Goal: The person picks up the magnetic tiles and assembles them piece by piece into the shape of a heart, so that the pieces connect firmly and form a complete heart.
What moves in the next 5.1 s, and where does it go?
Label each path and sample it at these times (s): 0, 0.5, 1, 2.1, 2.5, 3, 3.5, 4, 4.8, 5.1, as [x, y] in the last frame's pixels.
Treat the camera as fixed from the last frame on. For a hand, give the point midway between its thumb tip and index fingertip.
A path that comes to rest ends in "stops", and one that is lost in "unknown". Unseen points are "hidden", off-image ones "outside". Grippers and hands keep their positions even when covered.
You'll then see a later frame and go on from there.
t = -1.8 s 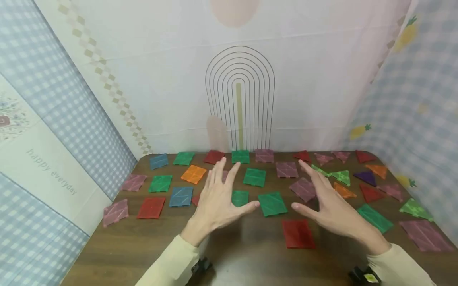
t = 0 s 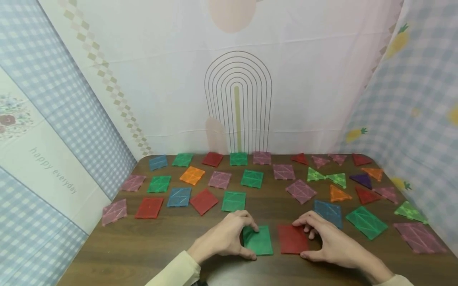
red square tile: [293, 239] [286, 246] [287, 248] [287, 248] [286, 248] [287, 249] stops
green square tile: [258, 240] [259, 246] [257, 251] stops
green square tile: [234, 202] [234, 202] [234, 202] [252, 218] [256, 223] stops
blue square tile: [328, 213] [328, 213] [328, 213] [328, 213] [328, 213] [328, 213] [328, 213] [325, 215] [285, 223] [281, 224]
left hand: [260, 244] [260, 249] [235, 198] [247, 221] [251, 226] stops
right hand: [297, 238] [290, 244] [293, 246] [292, 246] [291, 245] [292, 246] [328, 209] [329, 222] [291, 225] [288, 222]

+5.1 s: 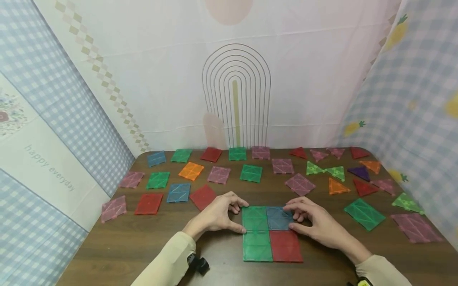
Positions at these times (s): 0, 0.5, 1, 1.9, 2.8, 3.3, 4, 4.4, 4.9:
pink square tile: [300, 185] [300, 185] [299, 185] [300, 190] [307, 185] [306, 195] [296, 211] stops
left hand: [249, 218] [249, 219] [249, 218] [248, 218] [248, 217] [249, 217] [249, 217] [253, 177] [254, 176]
right hand: [287, 216] [306, 186] [303, 193] [306, 190] [318, 187] [307, 198] [295, 212] stops

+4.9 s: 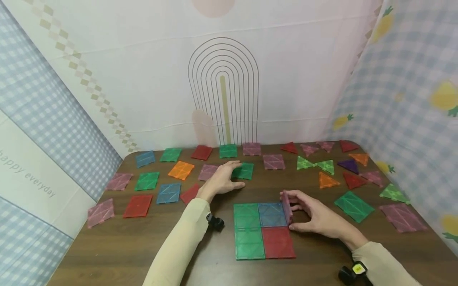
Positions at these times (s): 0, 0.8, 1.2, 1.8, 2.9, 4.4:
green square tile: [243, 171] [244, 185] [265, 215] [296, 236] stops
red square tile: [190, 195] [190, 195] [190, 195] [190, 195] [190, 195] [203, 189]
left hand: [246, 173] [247, 186] [268, 216] [297, 240] [279, 217] [206, 185]

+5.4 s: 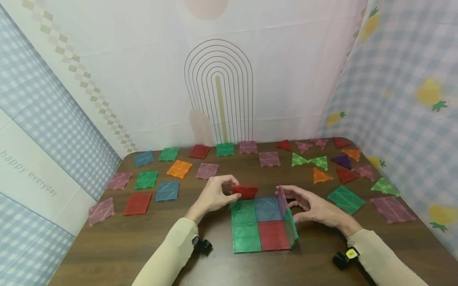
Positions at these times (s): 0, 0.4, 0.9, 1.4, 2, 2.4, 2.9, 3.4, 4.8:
red square tile: [245, 192] [259, 191] [265, 191] stops
pink square tile: [269, 159] [269, 159] [269, 159] [269, 159] [269, 159] [266, 161] [248, 171] [235, 188] [242, 192]
left hand: [241, 192] [255, 191] [262, 192] [253, 163] [265, 165] [263, 169] [245, 183] [233, 192] [219, 176]

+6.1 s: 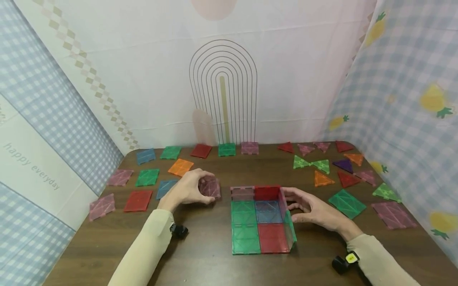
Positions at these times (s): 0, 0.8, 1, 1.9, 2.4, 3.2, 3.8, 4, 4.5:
pink square tile: [210, 188] [227, 204] [228, 204] [229, 198] stops
orange square tile: [180, 168] [180, 168] [180, 168] [180, 168] [183, 168] [203, 173] [209, 204] [214, 223] [231, 233]
left hand: [216, 188] [228, 206] [229, 205] [186, 168] [186, 166] [206, 174] [212, 205] [216, 222] [230, 234]

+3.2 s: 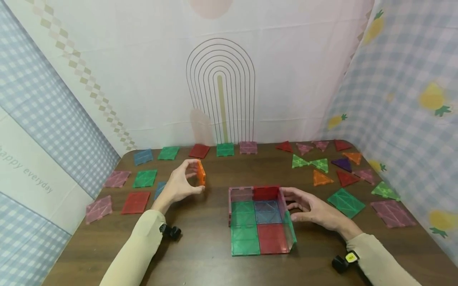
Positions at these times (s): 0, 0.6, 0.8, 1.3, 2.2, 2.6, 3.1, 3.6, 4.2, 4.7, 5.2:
orange square tile: [201, 174] [207, 205] [213, 225] [230, 234] [225, 222] stops
green square tile: [346, 203] [346, 203] [346, 203] [346, 203] [346, 203] [346, 203] [346, 203] [341, 207] [311, 227] [300, 244] [300, 254]
left hand: [204, 175] [210, 206] [215, 224] [229, 236] [225, 220] [227, 220] [224, 202] stops
right hand: [287, 200] [287, 201] [286, 201] [287, 201] [286, 193] [333, 185] [341, 197] [334, 199] [318, 227] [310, 245] [309, 251]

